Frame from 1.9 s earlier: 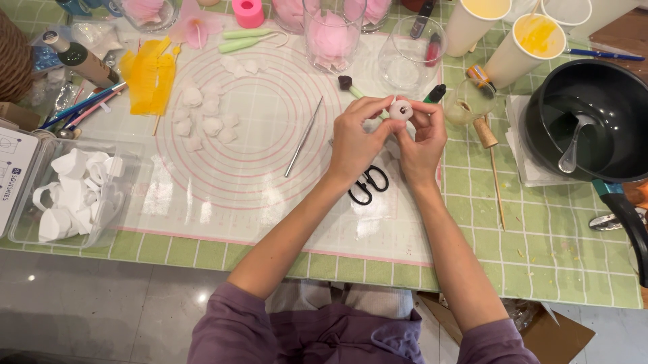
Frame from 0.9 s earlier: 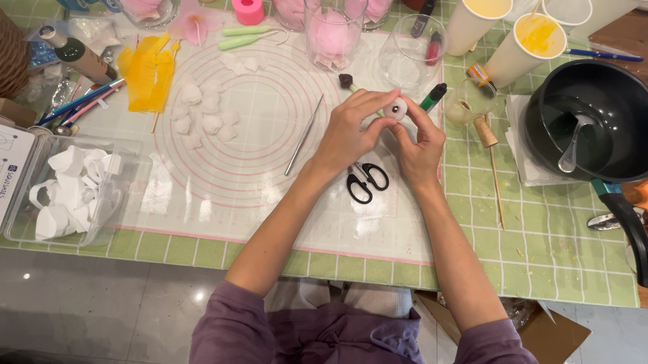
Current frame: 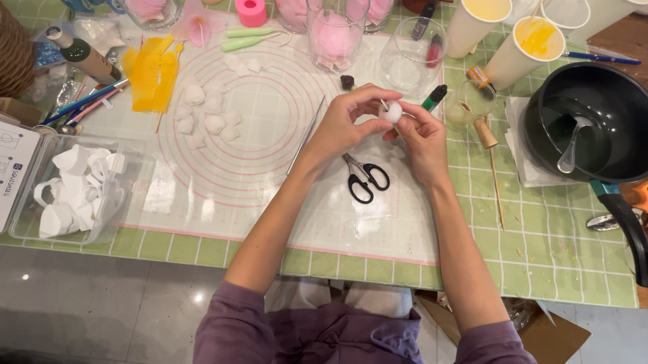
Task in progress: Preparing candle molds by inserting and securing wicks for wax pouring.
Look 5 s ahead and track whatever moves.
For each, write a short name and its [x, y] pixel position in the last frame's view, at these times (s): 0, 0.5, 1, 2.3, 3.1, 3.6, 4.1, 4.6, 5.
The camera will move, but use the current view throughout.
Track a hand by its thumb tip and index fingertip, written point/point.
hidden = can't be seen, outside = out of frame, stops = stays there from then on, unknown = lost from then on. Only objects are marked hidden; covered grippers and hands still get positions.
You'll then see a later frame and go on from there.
left hand: [389, 125]/[399, 95] [389, 128]/[395, 107] [389, 126]/[396, 106] [391, 130]/[400, 109] [401, 126]/[394, 99] [404, 133]/[406, 97] [396, 131]/[399, 104] [400, 130]/[400, 105] [399, 130]/[400, 100]
right hand: [400, 121]/[395, 104] [398, 122]/[391, 109] [402, 120]/[390, 108] [406, 121]/[393, 123] [380, 133]/[400, 94] [393, 124]/[410, 97] [387, 125]/[400, 100] [393, 123]/[404, 96] [389, 126]/[409, 88]

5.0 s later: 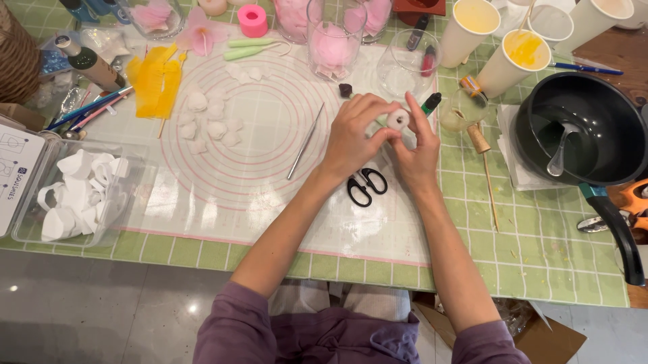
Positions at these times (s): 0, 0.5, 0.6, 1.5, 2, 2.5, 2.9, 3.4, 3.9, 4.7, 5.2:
white wax flower on a green stem: [398, 119] [393, 121] [394, 124] [394, 125] [399, 125] [395, 127] [397, 125] [406, 120] [437, 107] [446, 117] [422, 122]
left hand: [397, 136]/[398, 107] [402, 139]/[385, 99] [401, 141]/[396, 110] [404, 145]/[388, 114] [402, 142]/[399, 110] [397, 145]/[397, 115] [401, 146]/[394, 112] [407, 142]/[395, 102] [375, 113]/[373, 103] [368, 106]/[367, 107] [369, 118]/[373, 109]
right hand: [388, 132]/[406, 97] [388, 134]/[389, 114] [389, 134]/[391, 112] [386, 133]/[389, 119] [395, 131]/[398, 116] [387, 136]/[396, 112] [390, 134]/[392, 117] [397, 129]/[400, 113] [417, 114]/[414, 104] [434, 112]/[449, 115] [414, 122]/[422, 109]

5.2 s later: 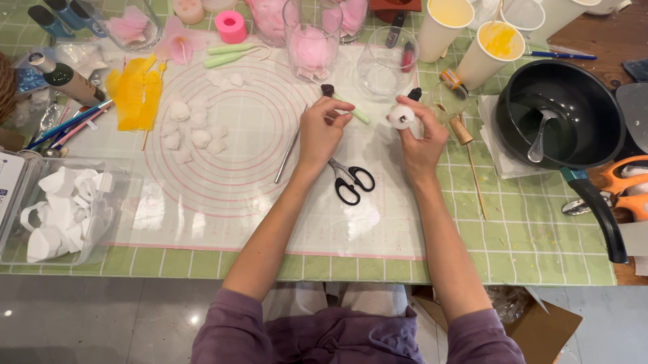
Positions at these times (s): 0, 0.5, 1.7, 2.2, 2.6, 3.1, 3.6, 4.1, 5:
white wax flower on a green stem: [401, 117] [377, 131] [376, 123] [386, 131] [392, 124] [380, 126] [381, 119] [382, 123] [352, 94]
left hand: [350, 117]/[352, 107] [364, 130]/[372, 115] [363, 129]/[368, 119] [361, 112]/[363, 92] [362, 114]/[361, 107] [355, 107]/[350, 108] [357, 111]/[354, 109] [366, 141]/[385, 99] [362, 108]/[355, 80]
right hand: [393, 117]/[400, 105] [369, 132]/[372, 116] [367, 130]/[371, 109] [365, 146]/[370, 131] [372, 143]/[375, 130] [364, 141]/[367, 127] [375, 126]/[374, 113] [370, 125]/[379, 117] [382, 114]/[390, 100]

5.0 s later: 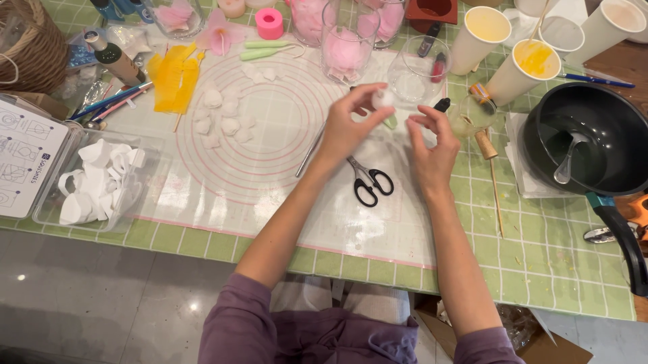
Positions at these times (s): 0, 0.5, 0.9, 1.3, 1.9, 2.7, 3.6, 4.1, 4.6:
white wax flower on a green stem: [383, 100] [372, 95] [389, 107] [407, 127] [408, 127] [409, 125] [411, 131] [406, 126] [408, 126]
left hand: [392, 115]/[387, 87] [374, 100]/[378, 87] [390, 119]/[393, 94] [412, 150]/[415, 110] [411, 146]/[414, 106] [416, 141]/[412, 109] [416, 150]/[410, 115] [414, 147]/[407, 114] [409, 143]/[407, 113]
right hand: [410, 123]/[420, 110] [411, 121]/[433, 99] [387, 137]/[404, 104] [397, 133]/[403, 119] [401, 133]/[401, 118] [394, 132]/[410, 102] [393, 134]/[405, 114] [398, 133]/[405, 113] [401, 136]/[406, 111]

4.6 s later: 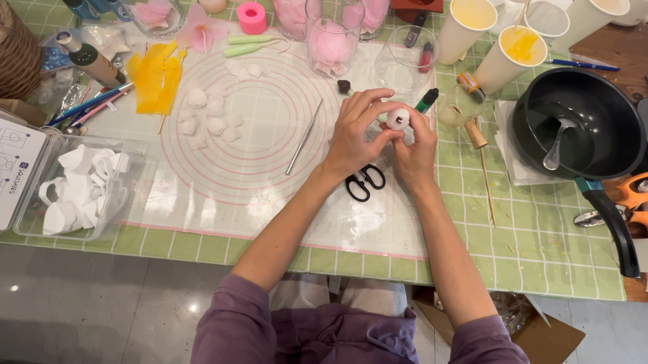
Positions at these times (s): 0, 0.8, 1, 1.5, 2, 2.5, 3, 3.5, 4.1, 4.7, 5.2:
white wax flower on a green stem: [398, 119] [394, 118] [394, 117] [398, 117] [440, 112] [438, 108] [385, 114] [384, 118] [386, 118] [392, 118] [395, 118]
small white wax petal: [242, 74] [242, 74] [242, 74] [242, 74] [242, 74] [242, 74] hidden hidden hidden [384, 104] [392, 110]
left hand: [400, 137]/[397, 106] [398, 135]/[398, 105] [398, 134]/[398, 104] [399, 142]/[393, 91] [360, 116]/[368, 85] [356, 114]/[364, 109] [193, 74]/[202, 66] [212, 74]/[215, 65] [223, 52]/[221, 49] [384, 96]/[386, 92] [387, 108]/[394, 104]
right hand: [391, 129]/[395, 104] [391, 129]/[399, 103] [391, 129]/[398, 103] [390, 125]/[403, 104] [417, 111]/[447, 103] [417, 112]/[440, 99] [372, 126]/[390, 102] [372, 129]/[390, 106] [370, 130]/[393, 109] [378, 128]/[400, 108] [380, 129]/[403, 101]

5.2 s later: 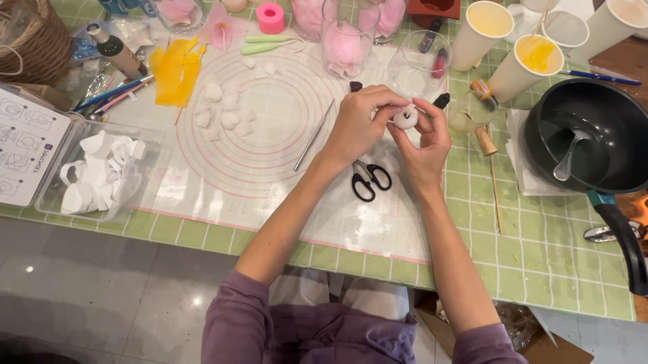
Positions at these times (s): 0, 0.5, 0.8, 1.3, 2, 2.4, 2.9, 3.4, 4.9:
white wax flower on a green stem: [405, 117] [410, 115] [411, 114] [402, 120] [398, 123] [394, 125] [394, 126] [395, 125] [393, 109]
left hand: [397, 107]/[404, 102] [374, 94]/[386, 88] [355, 112]/[372, 86] [390, 116]/[397, 108] [386, 121]/[399, 109] [382, 125]/[401, 113] [379, 125]/[400, 115] [384, 121]/[400, 111] [563, 120]/[567, 123]
right hand: [390, 127]/[414, 101] [393, 124]/[414, 103] [394, 124]/[414, 102] [387, 131]/[404, 106] [383, 136]/[405, 100] [382, 139]/[403, 99] [382, 139]/[398, 103] [383, 137]/[401, 105] [383, 121]/[396, 103]

